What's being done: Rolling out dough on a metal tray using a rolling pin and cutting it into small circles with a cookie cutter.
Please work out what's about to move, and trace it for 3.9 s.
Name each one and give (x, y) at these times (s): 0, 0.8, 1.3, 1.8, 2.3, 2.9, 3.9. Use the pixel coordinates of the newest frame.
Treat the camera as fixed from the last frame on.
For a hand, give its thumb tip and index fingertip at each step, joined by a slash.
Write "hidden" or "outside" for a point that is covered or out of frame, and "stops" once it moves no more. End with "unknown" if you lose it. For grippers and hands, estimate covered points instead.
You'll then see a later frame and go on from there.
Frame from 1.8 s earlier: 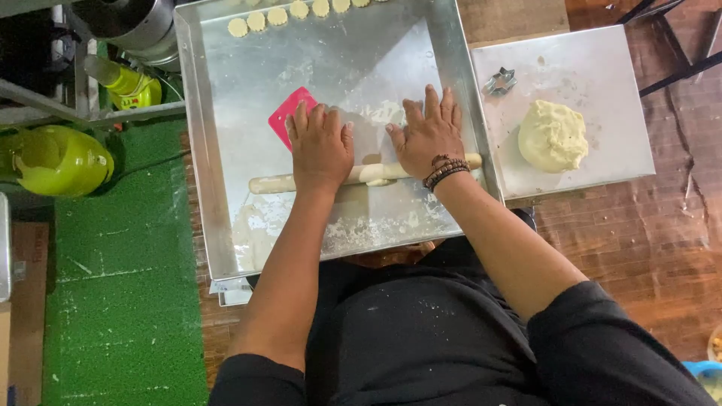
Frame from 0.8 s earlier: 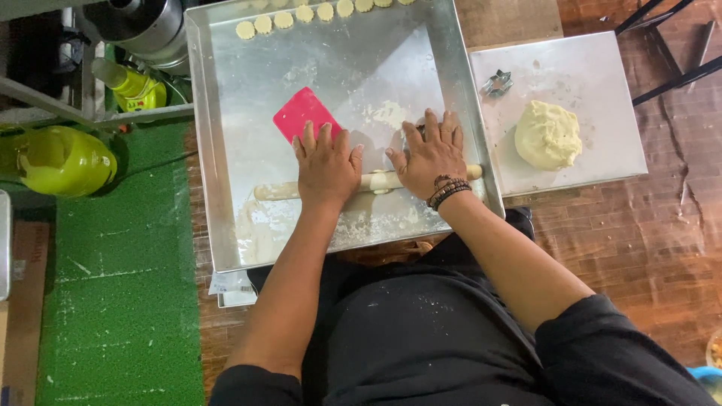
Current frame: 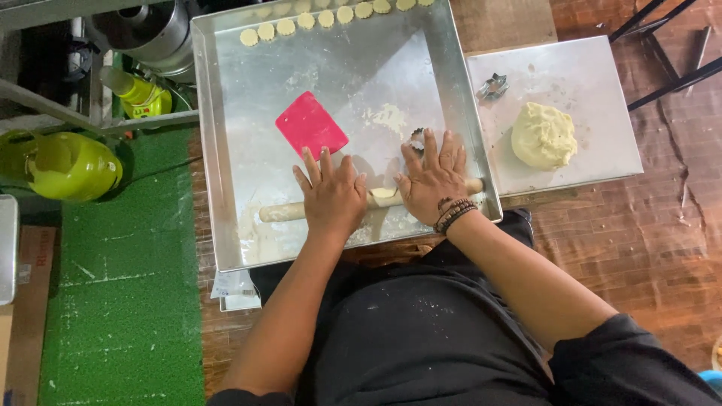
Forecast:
wooden rolling pin: (372, 198) (373, 200) (372, 188) (370, 176) (368, 167) (367, 172) (366, 192)
left hand: (360, 176)/(347, 162) (361, 177)/(346, 157) (358, 151)/(343, 136) (348, 130)/(337, 118) (343, 114)/(334, 113) (350, 122)/(340, 115) (355, 163)/(344, 150)
right hand: (398, 177)/(406, 149) (401, 174)/(411, 146) (394, 149)/(412, 122) (395, 124)/(412, 104) (398, 100)/(407, 93) (399, 130)/(412, 113) (396, 172)/(407, 145)

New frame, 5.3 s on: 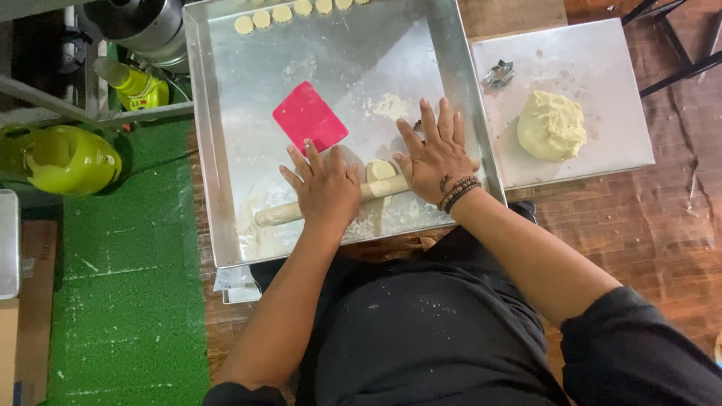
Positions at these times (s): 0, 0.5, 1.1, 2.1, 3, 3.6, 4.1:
wooden rolling pin: (368, 192) (367, 180) (362, 165) (362, 171) (364, 190) (367, 211) (369, 224)
left hand: (352, 165)/(335, 150) (341, 147)/(326, 131) (332, 109)/(318, 105) (343, 124)/(331, 116) (356, 166)/(337, 147) (361, 206)/(345, 180) (364, 225)/(366, 220)
right hand: (395, 155)/(400, 123) (389, 121)/(396, 96) (392, 87)/(402, 91) (398, 119)/(415, 108) (397, 162)/(412, 129) (396, 206)/(428, 145) (413, 144)/(423, 106)

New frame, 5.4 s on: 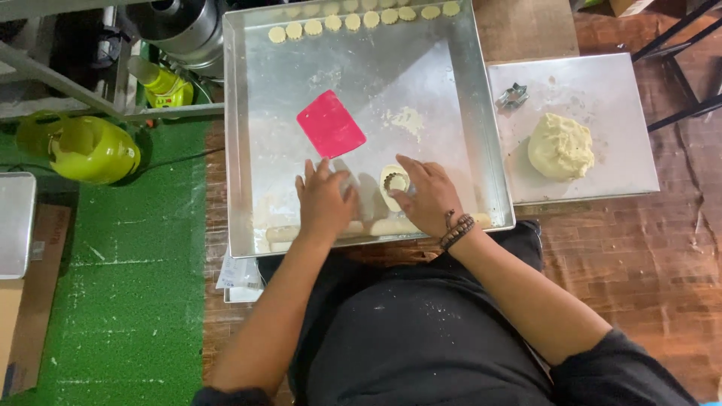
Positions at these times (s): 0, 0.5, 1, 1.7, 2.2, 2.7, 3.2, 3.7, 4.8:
pink plastic dough scraper: (331, 125) (331, 125) (337, 125) (339, 143) (387, 178) (397, 189) (388, 176) stops
left hand: (353, 190)/(348, 177) (364, 178)/(363, 172) (347, 142)/(325, 101) (312, 125)/(312, 128) (368, 152)/(367, 156) (404, 138)/(392, 128) (433, 142)/(412, 119) (434, 139)/(412, 118) (424, 137)/(405, 115)
right hand: (392, 193)/(398, 157) (417, 194)/(415, 177) (416, 196)/(413, 182) (420, 190)/(419, 178) (422, 184)/(421, 175) (419, 185)/(416, 178) (423, 180)/(424, 173) (432, 177)/(430, 167) (431, 178)/(430, 167)

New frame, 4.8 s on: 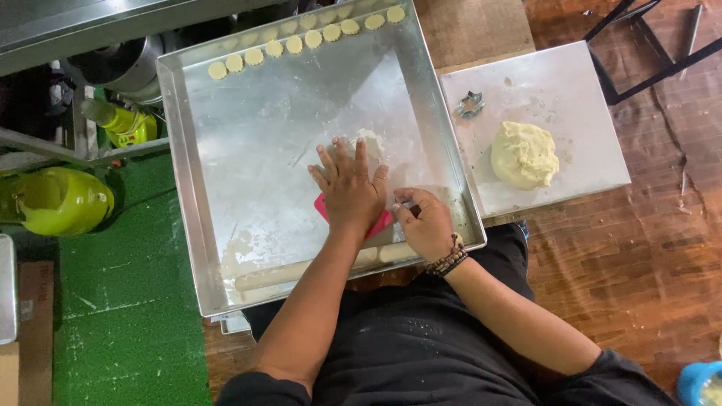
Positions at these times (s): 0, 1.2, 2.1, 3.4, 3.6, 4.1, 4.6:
pink plastic dough scraper: (354, 211) (302, 211) (284, 205) stops
round fluted metal cookie cutter: (362, 217) (362, 217) (362, 215) (395, 182) (391, 186) stops
small flattened piece of dough: (359, 223) (359, 223) (359, 223) (355, 221) (353, 225) (419, 221) (414, 216)
left hand: (383, 166)/(362, 144) (286, 154)/(281, 175) (219, 214)/(171, 186) (213, 208)/(168, 187) stops
right hand: (398, 205)/(395, 193) (395, 206)/(397, 197) (356, 228)/(361, 204) (365, 199)/(362, 197) (359, 201)/(358, 202) (440, 199)/(428, 193) (392, 206)/(383, 201)

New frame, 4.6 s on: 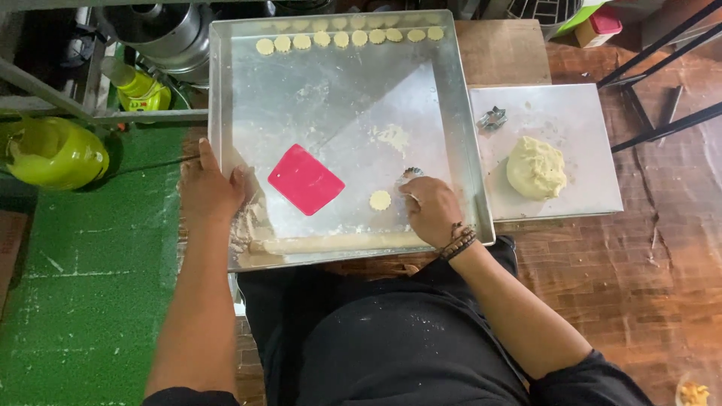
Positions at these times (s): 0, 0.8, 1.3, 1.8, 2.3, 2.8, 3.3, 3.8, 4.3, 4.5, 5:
pink plastic dough scraper: (306, 179) (327, 188) (335, 196) (340, 197) (346, 191) (340, 198) (344, 183) (345, 194) (349, 189) (351, 182) (349, 191)
left hand: (237, 169)/(202, 144) (336, 200)/(302, 163) (320, 180)/(313, 156) (331, 178)/(318, 168) (352, 177)/(324, 174) (338, 189)/(322, 196) (338, 174)/(324, 183) (338, 185)/(326, 194) (342, 180)/(329, 188) (345, 172)/(331, 180) (343, 181)/(330, 189)
right hand: (410, 198)/(402, 192) (398, 217)/(393, 214) (401, 213)/(396, 207) (394, 219)/(389, 210) (385, 227)/(382, 217) (388, 223)/(385, 216) stops

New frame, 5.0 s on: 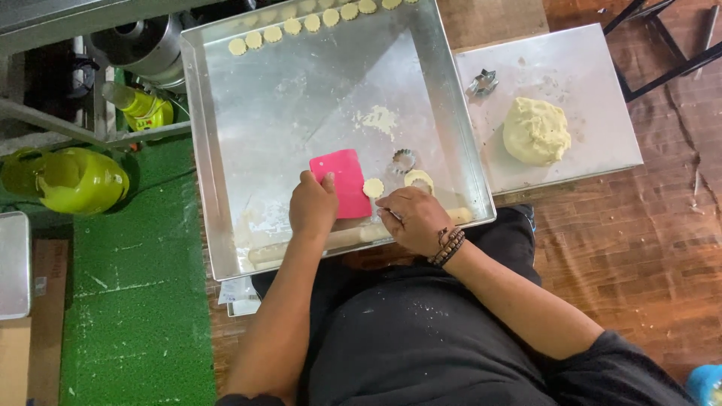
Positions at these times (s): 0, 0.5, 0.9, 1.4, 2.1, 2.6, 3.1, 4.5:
pink plastic dough scraper: (341, 185) (350, 173) (358, 163) (297, 133) (181, 76) (182, 63) (198, 42) (274, 132)
small scalloped dough circle: (373, 187) (375, 187) (382, 181) (329, 129) (206, 50) (221, 50) stops
left hand: (329, 176)/(320, 186) (337, 165)/(327, 174) (349, 155)/(338, 165) (283, 140)/(288, 147) (183, 93)/(181, 99) (186, 79)/(188, 85) (207, 64)/(202, 71) (260, 139)/(237, 132)
right hand: (381, 211)/(378, 206) (382, 211)/(379, 205) (382, 210)/(379, 204) (383, 207)/(379, 204) (385, 217)/(381, 211) (382, 209)/(379, 202) (382, 207)/(380, 201) (420, 197)/(427, 190)

